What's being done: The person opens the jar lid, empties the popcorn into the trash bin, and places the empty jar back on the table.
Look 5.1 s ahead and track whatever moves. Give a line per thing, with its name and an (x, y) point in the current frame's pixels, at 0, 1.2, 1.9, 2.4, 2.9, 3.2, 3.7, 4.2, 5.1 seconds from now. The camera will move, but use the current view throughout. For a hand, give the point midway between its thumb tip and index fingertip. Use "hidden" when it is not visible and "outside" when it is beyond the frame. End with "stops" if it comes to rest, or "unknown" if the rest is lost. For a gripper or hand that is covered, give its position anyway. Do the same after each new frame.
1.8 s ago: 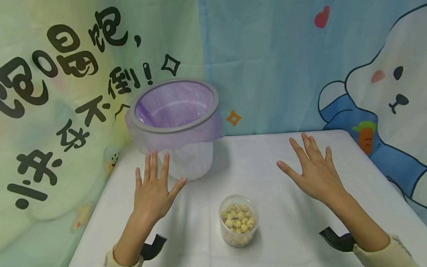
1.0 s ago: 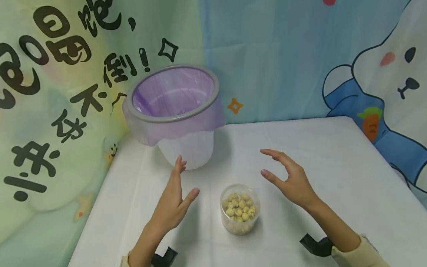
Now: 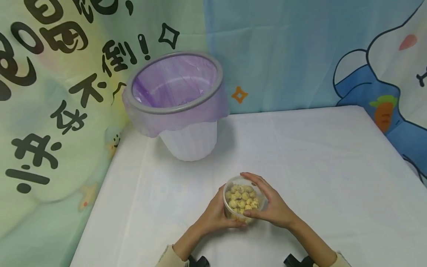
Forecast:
clear plastic jar: (240, 202) (240, 191) (245, 191) (241, 189) (236, 178) (237, 177) (240, 182) stops
clear plastic jar lid: (244, 196) (257, 186) (261, 187) (257, 185) (252, 174) (252, 175) (255, 180) stops
yellow popcorn: (242, 200) (237, 193) (241, 193) (237, 191) (231, 180) (232, 181) (234, 185) stops
left hand: (251, 197) (252, 187) (257, 185) (252, 184) (247, 174) (248, 175) (250, 179) stops
right hand: (255, 188) (261, 180) (266, 179) (265, 180) (261, 170) (259, 170) (265, 174) (260, 173) (261, 173)

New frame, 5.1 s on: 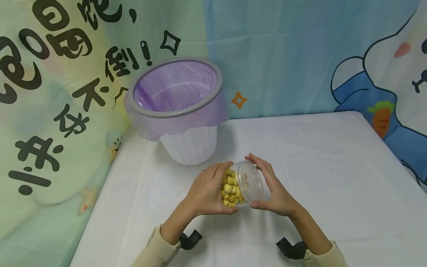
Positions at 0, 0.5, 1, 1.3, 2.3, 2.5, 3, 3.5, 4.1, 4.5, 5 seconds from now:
clear plastic jar lid: (252, 183) (254, 184) (252, 182) (253, 184) (253, 185) (253, 185) (252, 184) (256, 186) (293, 175) (310, 178) (311, 180)
right hand: (260, 176) (260, 179) (258, 177) (259, 179) (260, 181) (261, 179) (258, 180) (261, 183) (292, 169) (314, 169) (315, 172)

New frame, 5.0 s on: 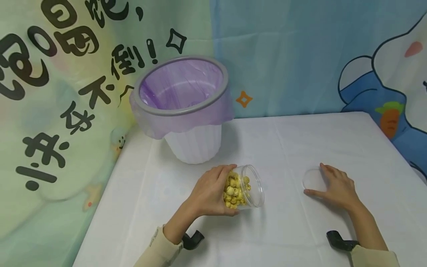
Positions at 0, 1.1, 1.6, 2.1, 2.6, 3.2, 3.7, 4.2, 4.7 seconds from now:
clear plastic jar: (241, 188) (239, 188) (241, 190) (239, 190) (238, 191) (238, 191) (233, 187) (201, 136) (161, 53)
yellow popcorn: (236, 190) (234, 191) (236, 193) (235, 193) (232, 193) (233, 193) (227, 189) (194, 137) (158, 63)
left hand: (249, 184) (249, 185) (250, 186) (250, 187) (248, 187) (248, 187) (243, 182) (214, 135) (179, 60)
right hand: (320, 173) (321, 161) (289, 108) (243, 78) (236, 81) stops

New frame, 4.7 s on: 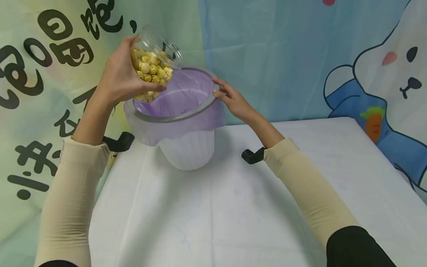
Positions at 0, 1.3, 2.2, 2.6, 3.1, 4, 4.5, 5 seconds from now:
clear plastic jar: (153, 63) (162, 88) (157, 83) (155, 77) (158, 83) (133, 76) (213, 185) hidden
yellow popcorn: (151, 72) (168, 95) (169, 103) hidden hidden hidden hidden hidden
left hand: (171, 69) (180, 86) (183, 86) (184, 90) (183, 88) (162, 91) (227, 182) unknown

